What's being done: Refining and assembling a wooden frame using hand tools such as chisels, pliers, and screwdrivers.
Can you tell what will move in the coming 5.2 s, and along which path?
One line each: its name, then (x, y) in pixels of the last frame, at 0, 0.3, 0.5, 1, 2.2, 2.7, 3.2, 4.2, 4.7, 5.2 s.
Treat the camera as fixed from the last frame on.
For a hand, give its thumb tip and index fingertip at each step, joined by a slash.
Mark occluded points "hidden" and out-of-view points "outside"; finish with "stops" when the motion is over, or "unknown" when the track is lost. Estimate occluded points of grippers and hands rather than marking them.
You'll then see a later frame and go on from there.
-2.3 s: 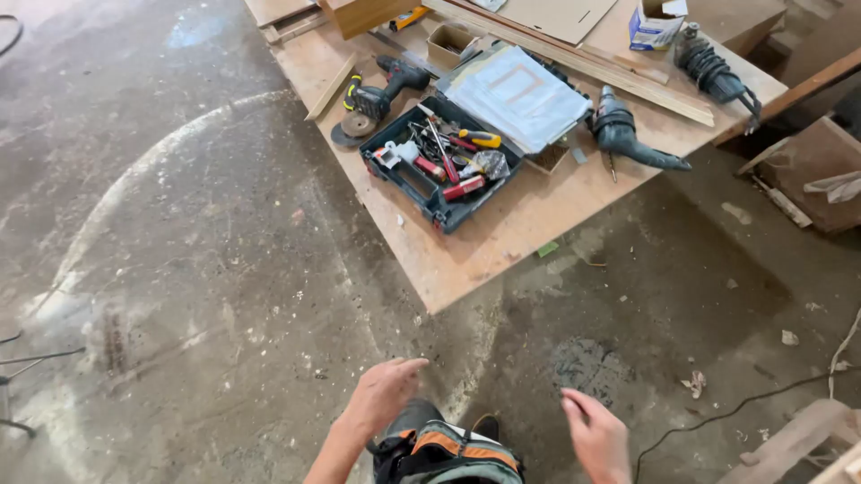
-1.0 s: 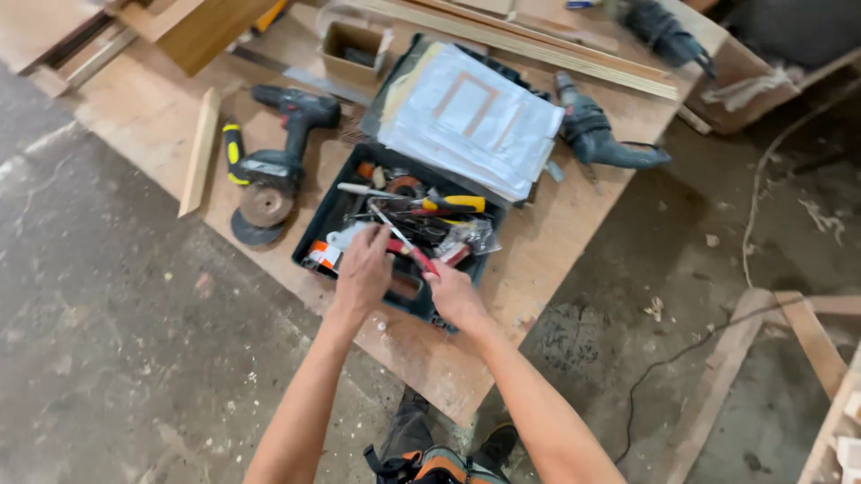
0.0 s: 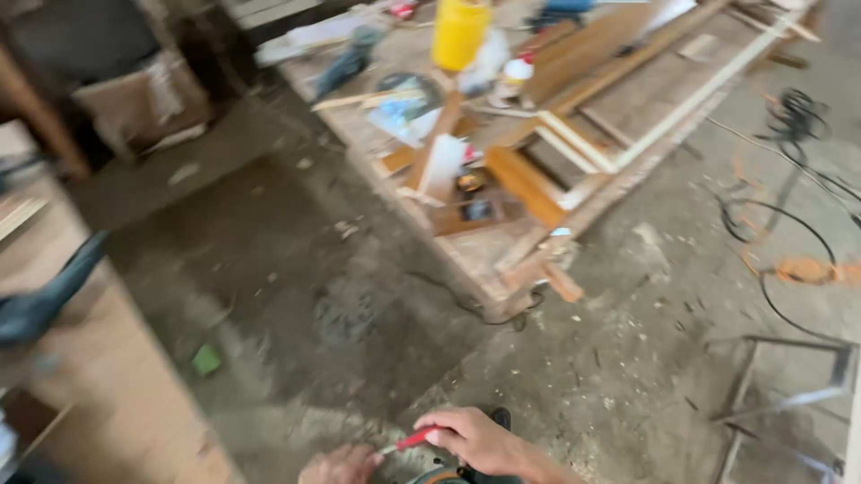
red-handled screwdriver: (408, 441) (544, 419) (640, 422) (801, 336) outside outside (708, 91) (726, 83) (663, 134) (710, 84)
orange and black pliers: hidden (573, 144) (573, 144) (573, 144) (573, 144) (573, 144) (573, 144) (573, 144) (613, 172) (652, 127)
left hand: (377, 456)/(369, 446) (487, 420)/(465, 419) (591, 414)/(567, 408) (745, 339)/(732, 333) (836, 131)/(827, 131) unknown
right hand: (431, 434)/(420, 426) (569, 442)/(556, 429) (652, 439)/(639, 430) (783, 356)/(768, 355) outside outside (801, 35)/(796, 36) (690, 33)/(685, 38) (670, 51)/(665, 56) (645, 61)/(637, 58)

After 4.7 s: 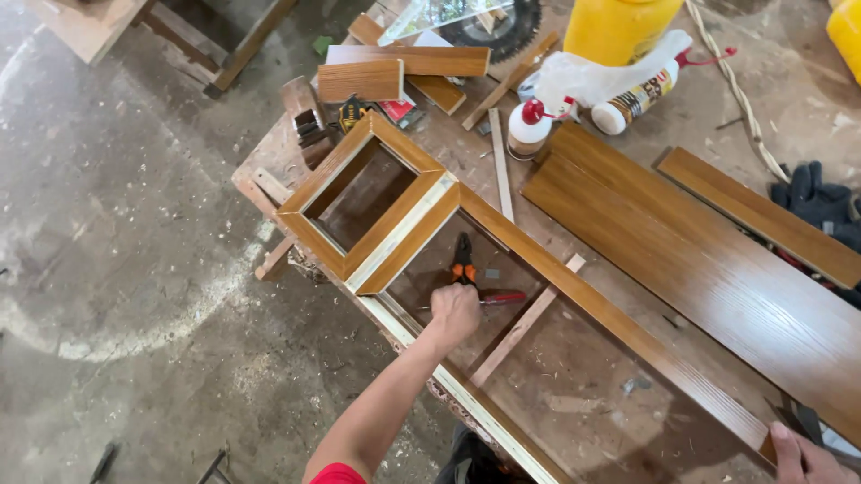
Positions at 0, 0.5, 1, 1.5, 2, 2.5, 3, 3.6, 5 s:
red-handled screwdriver: (487, 298) (498, 284) outside outside outside outside outside outside hidden
orange and black pliers: (463, 268) (492, 274) outside outside outside outside outside outside outside
left hand: (470, 307)/(466, 307) (489, 298)/(476, 312) outside outside outside outside outside outside outside
right hand: (780, 428)/(781, 432) (788, 419)/(804, 412) outside outside outside outside outside outside outside

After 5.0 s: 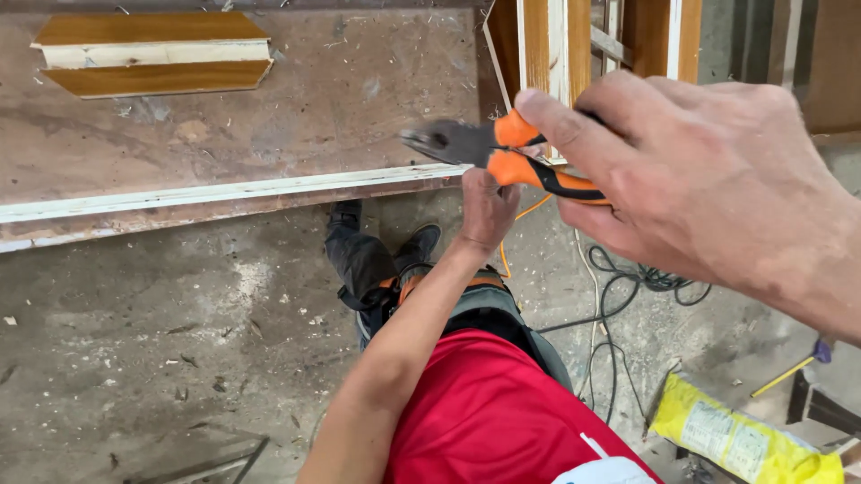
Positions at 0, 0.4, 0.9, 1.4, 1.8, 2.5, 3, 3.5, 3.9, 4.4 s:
red-handled screwdriver: hidden hidden hidden hidden (481, 140) (504, 151) (518, 158) (500, 150) (514, 157) (513, 159)
orange and black pliers: (511, 148) (507, 143) (507, 150) (514, 161) (542, 113) (548, 160) (554, 150) (584, 120) (572, 141) (594, 148)
left hand: (512, 176)/(516, 171) (516, 170)/(518, 165) (518, 169)/(518, 165) (509, 174)/(517, 152) (515, 149)/(505, 132) (526, 171)/(527, 158) (521, 173)/(527, 161) (527, 157)/(526, 150) (533, 166)/(537, 157) (532, 167)/(532, 164)
right hand: (569, 209)/(536, 101) (570, 205)/(535, 95) (559, 205)/(530, 107) (571, 209)/(540, 123) (588, 165)/(568, 52) (603, 218)/(578, 121) (588, 219)/(582, 107) (612, 165)/(610, 68) (622, 197)/(604, 87) (596, 227)/(581, 127)

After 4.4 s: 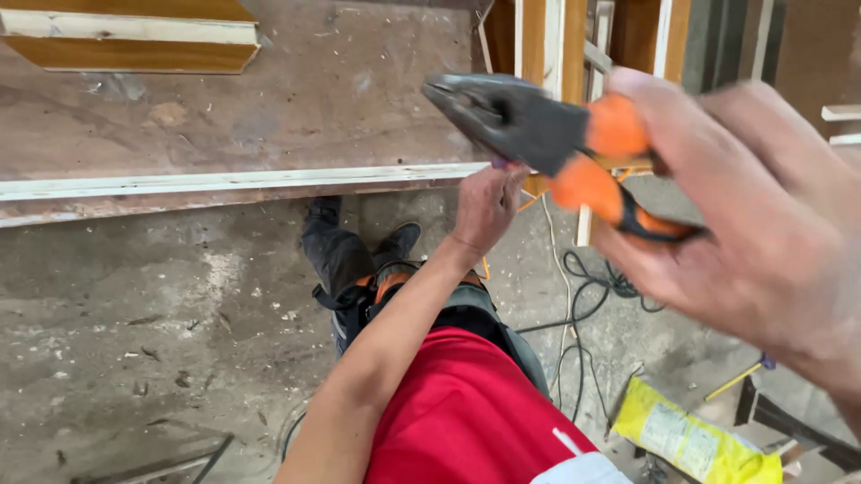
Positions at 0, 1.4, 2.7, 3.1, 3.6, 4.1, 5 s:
red-handled screwdriver: (503, 163) hidden (449, 191) (450, 181) (447, 165) (482, 161) (450, 133)
orange and black pliers: (592, 155) (566, 152) (630, 259) (626, 261) (630, 252) (631, 160) (663, 129)
left hand: (521, 171)/(522, 169) (520, 173)/(523, 160) (499, 176)/(497, 170) (489, 170)/(485, 168) (498, 165)/(488, 161) (513, 157)/(509, 155) (483, 137)/(482, 135)
right hand: (590, 232)/(581, 133) (605, 210)/(600, 109) (602, 280)/(631, 249) (599, 282)/(623, 254) (604, 274)/(629, 239) (640, 201)/(663, 113) (664, 173)/(693, 85)

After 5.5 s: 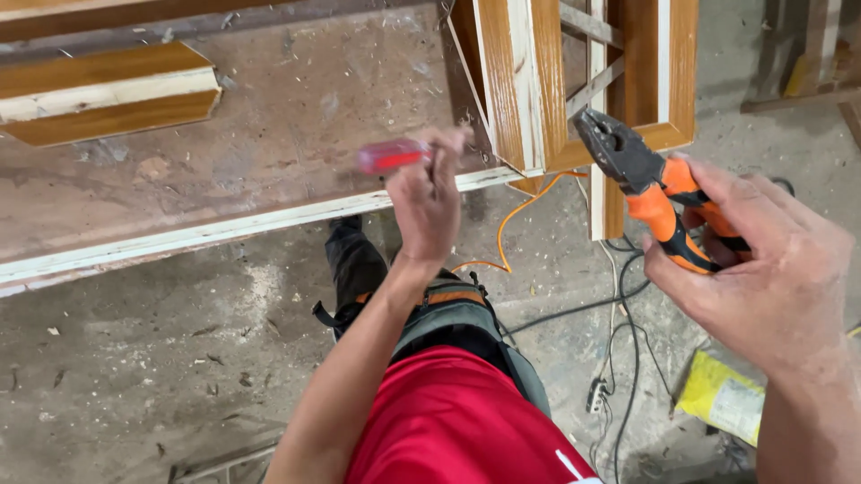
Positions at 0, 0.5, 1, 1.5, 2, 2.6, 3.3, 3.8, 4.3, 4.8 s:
red-handled screwdriver: (408, 153) (438, 153) (372, 138) (86, 202) (248, 187) (255, 173) (8, 194) hidden hidden hidden
orange and black pliers: (659, 192) (648, 190) (655, 179) (564, 221) (357, 123) (406, 92) (252, 112) hidden hidden hidden
left hand: (449, 136)/(453, 144) (477, 158)/(471, 155) (421, 131)/(414, 125) (104, 228)/(91, 217) (218, 199)/(223, 186) (222, 187)/(234, 179) outside outside outside outside
right hand: (653, 235)/(692, 156) (644, 230)/(667, 156) (636, 224)/(657, 159) (551, 269)/(578, 209) (371, 156)/(373, 109) (425, 123)/(415, 74) (275, 135)/(257, 95) outside outside outside

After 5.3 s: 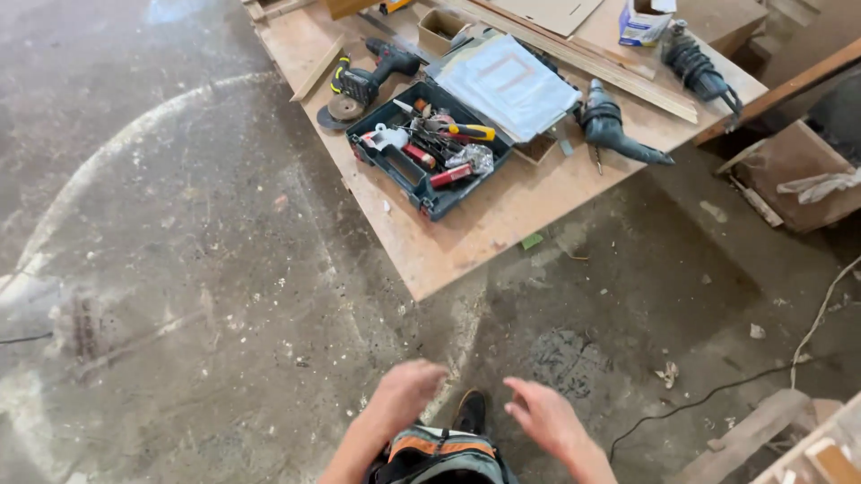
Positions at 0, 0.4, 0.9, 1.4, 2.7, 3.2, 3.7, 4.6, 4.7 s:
wide chisel with black and yellow handle: hidden hidden hidden hidden (433, 180) (434, 175) (393, 152) outside outside
left hand: (436, 385)/(446, 375) (390, 252)/(399, 245) (392, 208)/(400, 201) (437, 182)/(450, 162) (434, 152)/(424, 155) (415, 151)/(433, 158) (394, 126)/(410, 143) outside outside
right hand: (510, 408)/(508, 383) (482, 240)/(481, 227) (455, 183)/(458, 167) (449, 197)/(460, 188) (438, 193)/(451, 200) (440, 206)/(447, 210) (445, 166)/(480, 152) unknown

